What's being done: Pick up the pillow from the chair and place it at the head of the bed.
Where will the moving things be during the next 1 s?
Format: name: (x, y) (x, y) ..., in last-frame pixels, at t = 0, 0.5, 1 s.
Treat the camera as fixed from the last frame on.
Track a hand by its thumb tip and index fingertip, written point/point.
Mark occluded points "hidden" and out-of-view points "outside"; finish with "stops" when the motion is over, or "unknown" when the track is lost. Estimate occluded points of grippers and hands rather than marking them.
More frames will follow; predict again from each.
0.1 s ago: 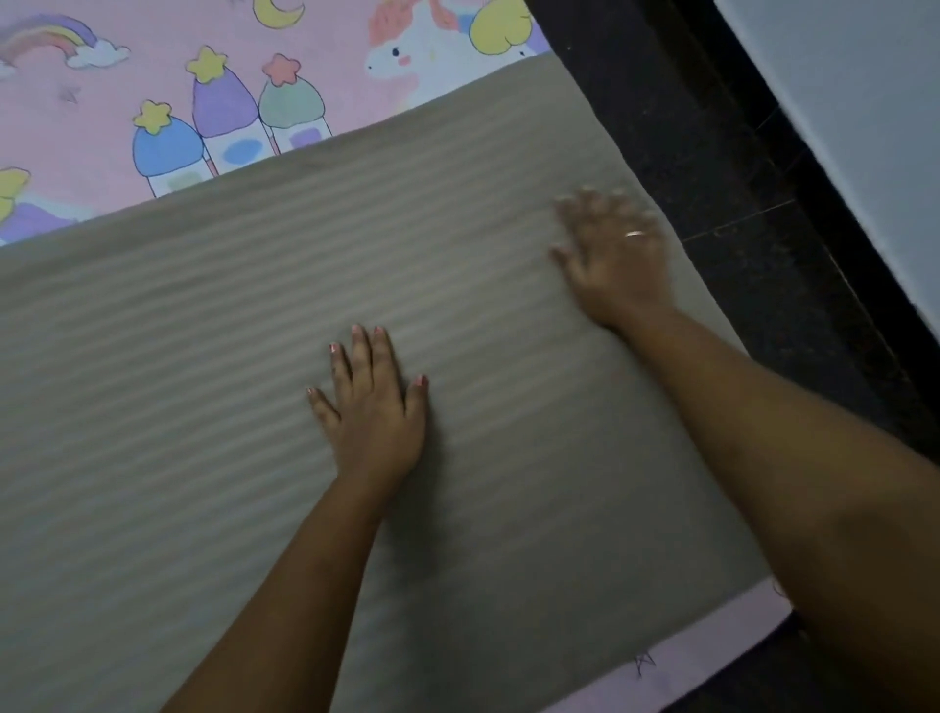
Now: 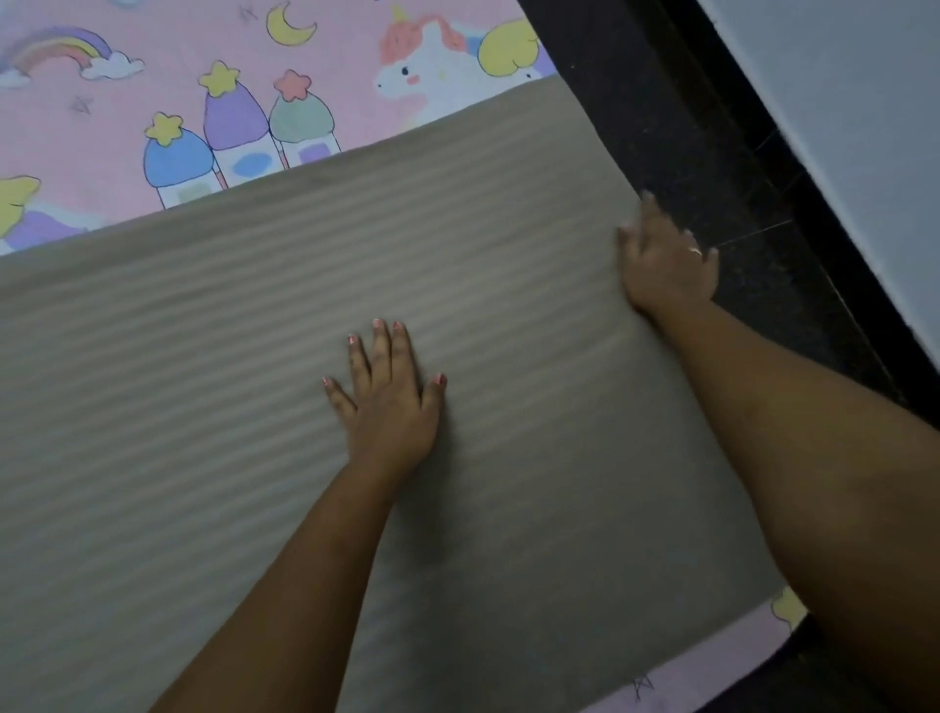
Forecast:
left hand: (435, 366)/(391, 317) (449, 358)/(403, 309) (502, 440)/(466, 383)
right hand: (626, 228)/(651, 199) (562, 238)/(594, 198) (759, 401)/(759, 423)

